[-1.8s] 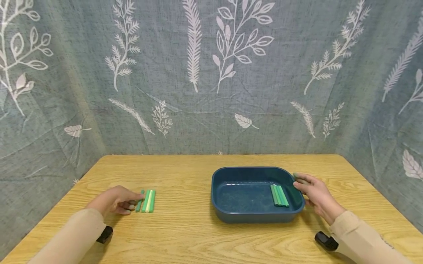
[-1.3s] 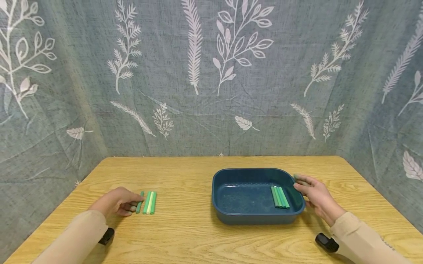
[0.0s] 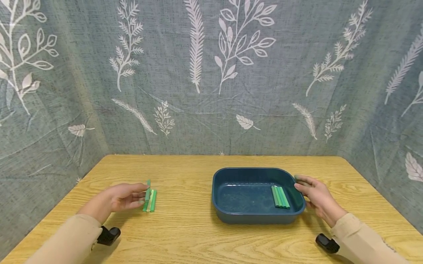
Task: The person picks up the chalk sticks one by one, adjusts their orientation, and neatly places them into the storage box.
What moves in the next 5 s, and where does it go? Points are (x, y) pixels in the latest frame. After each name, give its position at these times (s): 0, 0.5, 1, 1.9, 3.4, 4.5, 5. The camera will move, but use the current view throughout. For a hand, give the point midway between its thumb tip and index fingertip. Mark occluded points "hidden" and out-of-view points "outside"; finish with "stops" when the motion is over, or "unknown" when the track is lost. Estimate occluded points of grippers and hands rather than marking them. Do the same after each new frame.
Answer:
dark green chalk stick: (148, 192) (168, 182) (182, 178) (211, 176) (251, 172) (266, 183) (269, 192)
left hand: (142, 186) (163, 176) (176, 173) (205, 172) (243, 167) (258, 180) (260, 187)

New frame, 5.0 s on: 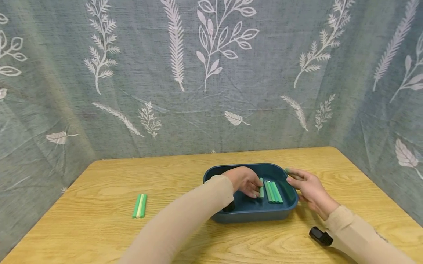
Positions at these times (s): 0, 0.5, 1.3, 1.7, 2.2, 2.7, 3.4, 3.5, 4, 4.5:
left hand: (253, 184) (252, 186) (255, 192) (256, 196) (254, 191) (248, 179) (222, 167) (217, 168) (201, 174) (184, 176)

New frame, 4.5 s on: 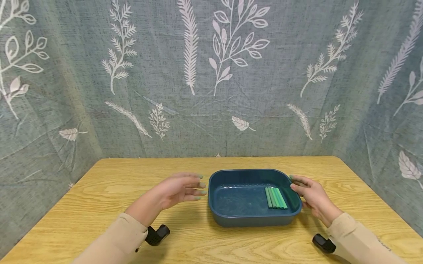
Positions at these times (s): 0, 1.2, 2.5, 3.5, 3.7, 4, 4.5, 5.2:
bright green chalk stick: (145, 202) (145, 202) (145, 202) (140, 205) (140, 206) (139, 205) (137, 205) (142, 196)
left hand: (193, 176) (144, 183) (135, 195) (136, 202) (135, 202) (135, 201) (134, 200) (139, 191)

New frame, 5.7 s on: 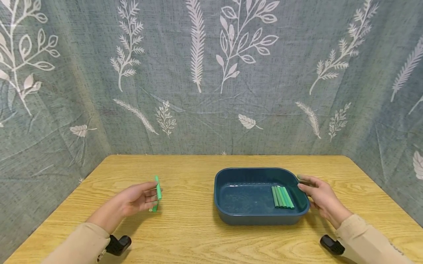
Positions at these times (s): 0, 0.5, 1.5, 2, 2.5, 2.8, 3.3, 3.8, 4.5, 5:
bright green chalk stick: (158, 188) (172, 189) (205, 182) (220, 181) (230, 183) (236, 183) (247, 181) (257, 181) (266, 177) (268, 181)
left hand: (154, 183) (166, 183) (198, 176) (211, 175) (220, 177) (226, 176) (238, 175) (249, 175) (257, 171) (259, 175)

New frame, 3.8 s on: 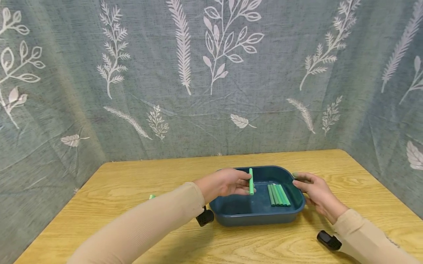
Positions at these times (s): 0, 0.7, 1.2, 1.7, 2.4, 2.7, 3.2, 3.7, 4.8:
bright green chalk stick: (251, 181) (260, 176) (263, 180) (260, 192) (265, 195) stops
left hand: (243, 176) (251, 171) (254, 175) (250, 186) (251, 187) (248, 181) (230, 163) (199, 171) (167, 178)

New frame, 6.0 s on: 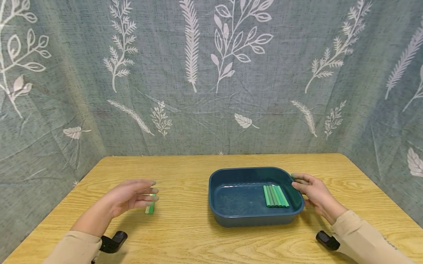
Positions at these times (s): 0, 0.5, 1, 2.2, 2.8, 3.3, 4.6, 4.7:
pale yellow-green chalk stick: (148, 208) (148, 208) (148, 208) (145, 201) (144, 200) (146, 199) (162, 183) (165, 182)
left hand: (146, 182) (139, 185) (139, 190) (141, 199) (140, 198) (141, 195) (158, 180) (161, 179)

